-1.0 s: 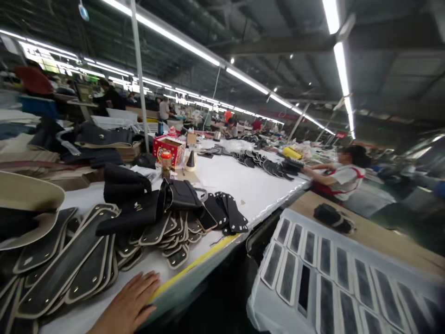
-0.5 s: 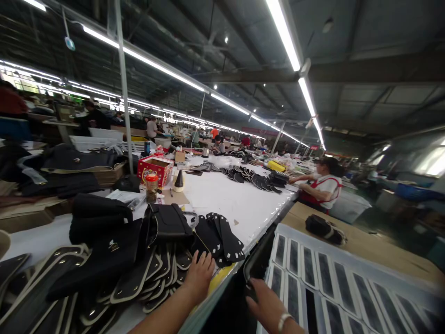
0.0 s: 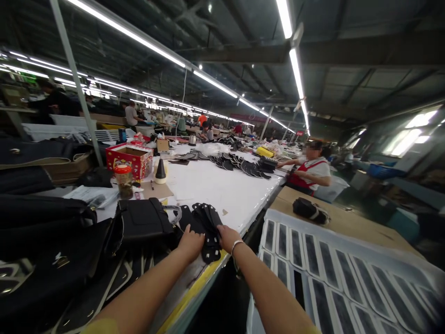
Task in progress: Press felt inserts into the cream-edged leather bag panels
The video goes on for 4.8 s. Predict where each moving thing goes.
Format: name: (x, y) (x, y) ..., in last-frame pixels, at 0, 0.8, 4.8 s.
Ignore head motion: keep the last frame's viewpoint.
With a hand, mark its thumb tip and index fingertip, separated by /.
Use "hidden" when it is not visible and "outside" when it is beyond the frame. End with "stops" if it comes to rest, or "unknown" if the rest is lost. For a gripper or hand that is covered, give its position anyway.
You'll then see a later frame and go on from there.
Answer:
small black handbag: (143, 223) (130, 201) (137, 231)
left hand: (201, 245)/(203, 237) (116, 192)/(115, 191) unknown

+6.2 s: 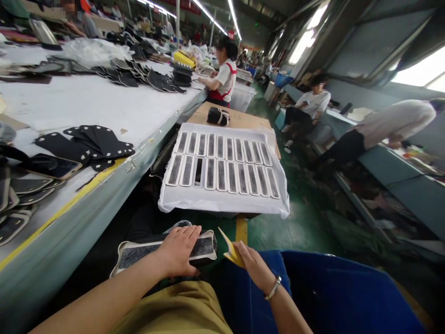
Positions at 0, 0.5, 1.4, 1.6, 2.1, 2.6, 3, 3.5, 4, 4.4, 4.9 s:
yellow forked plastic tool: (233, 251) (222, 241) (220, 239) (220, 244) (219, 242) (220, 240) (221, 238) (220, 237) (219, 240) (219, 238) (221, 235)
black bag with cream-edged felt base: (165, 255) (173, 250) (169, 248) (165, 259) (165, 257) (165, 256) (167, 252) (165, 254) (169, 250) (170, 251) (169, 255)
left hand: (197, 271)/(200, 228) (201, 272)/(210, 237) (208, 212)/(220, 232) (209, 219)/(214, 240) (207, 215)/(213, 244) (208, 216)/(215, 243) (208, 211)/(218, 242) (209, 213)/(212, 242) (213, 217)/(214, 241) (211, 220)/(214, 235) (209, 223)/(205, 238)
right hand: (238, 241)/(230, 252) (222, 226)/(226, 239) (220, 223)/(223, 236) (218, 225)/(222, 238) (216, 224)/(221, 237) (215, 224)/(220, 235) (214, 222)/(219, 231) (213, 221)/(218, 230) (214, 222)/(218, 232) (211, 222)/(216, 230) (207, 224)/(214, 229)

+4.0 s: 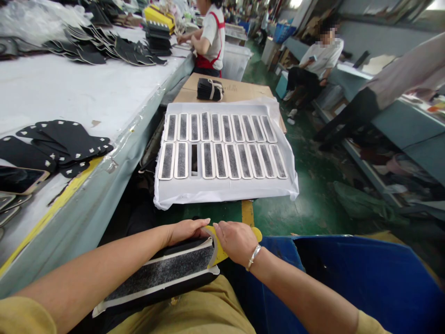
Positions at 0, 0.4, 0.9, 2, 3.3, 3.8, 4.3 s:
yellow forked plastic tool: (222, 244) (223, 240) (225, 238) (232, 250) (234, 208) (227, 210) (227, 218)
black bag with cream-edged felt base: (159, 276) (161, 274) (162, 277) (168, 276) (170, 272) (168, 272) (171, 276)
left hand: (213, 219)/(217, 248) (211, 224)/(216, 239) (208, 227)/(207, 242) (210, 236)/(216, 239) (208, 245)/(212, 241) (205, 242)/(208, 250) (202, 249)/(206, 236)
right hand: (215, 224)/(221, 233) (211, 224)/(219, 230) (206, 228)/(216, 230) (216, 240)/(224, 243) (224, 197)/(217, 212) (215, 201)/(211, 219) (221, 201)/(215, 214)

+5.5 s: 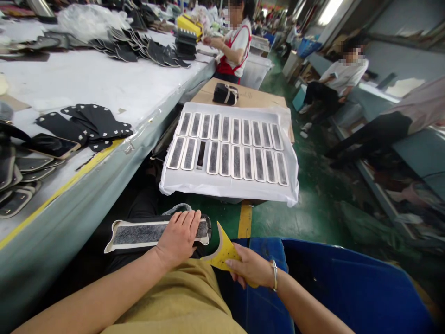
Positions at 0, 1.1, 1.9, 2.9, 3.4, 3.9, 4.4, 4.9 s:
yellow forked plastic tool: (226, 253) (217, 241) (216, 242) (218, 221) (218, 227) (218, 235) (217, 244) (215, 242)
right hand: (225, 263)/(227, 260) (219, 246)/(225, 247) (216, 247)/(223, 250) (206, 217)/(193, 221) unknown

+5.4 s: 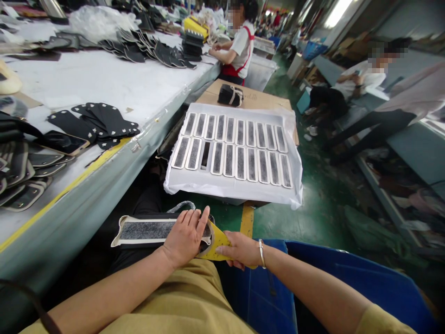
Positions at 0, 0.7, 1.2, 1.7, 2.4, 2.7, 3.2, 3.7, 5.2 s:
yellow forked plastic tool: (219, 244) (219, 246) (219, 244) (219, 241) (250, 237) (247, 224) (246, 211) (224, 203) (140, 208)
black bag with cream-edged felt base: (161, 233) (160, 234) (159, 234) (160, 233) (160, 237) (160, 234) (159, 233) (164, 236) (144, 236)
left hand: (200, 230)/(207, 208) (203, 265)/(210, 216) (206, 261)/(207, 213) (206, 253)/(208, 213) (205, 251)/(204, 214) (205, 250)/(207, 215) (206, 250)/(208, 216) (209, 250)/(208, 215) (95, 214)/(131, 214)
right hand: (216, 251)/(221, 249) (213, 250)/(218, 249) (212, 248)/(217, 250) (210, 242)/(215, 245) (239, 225)/(238, 227) (238, 212)/(232, 214) (237, 199)/(230, 204) (209, 196)/(208, 199) (116, 206)/(135, 207)

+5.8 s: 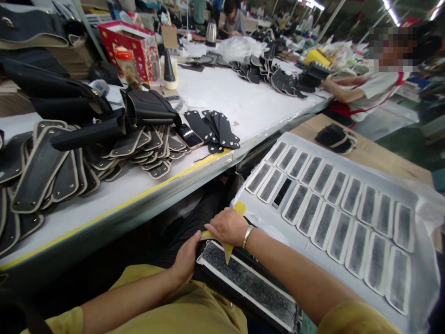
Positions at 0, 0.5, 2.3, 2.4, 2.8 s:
yellow forked plastic tool: (228, 233) (233, 249) hidden (209, 307) (202, 283)
black bag with cream-edged felt base: (246, 288) (246, 290) (241, 283) (241, 283) (243, 276)
left hand: (199, 232)/(206, 237) (209, 235)/(216, 229) (190, 217)/(204, 217) (195, 217)/(211, 220) (200, 214)/(214, 223)
right hand: (205, 226)/(215, 229) (214, 232)/(221, 238) unknown

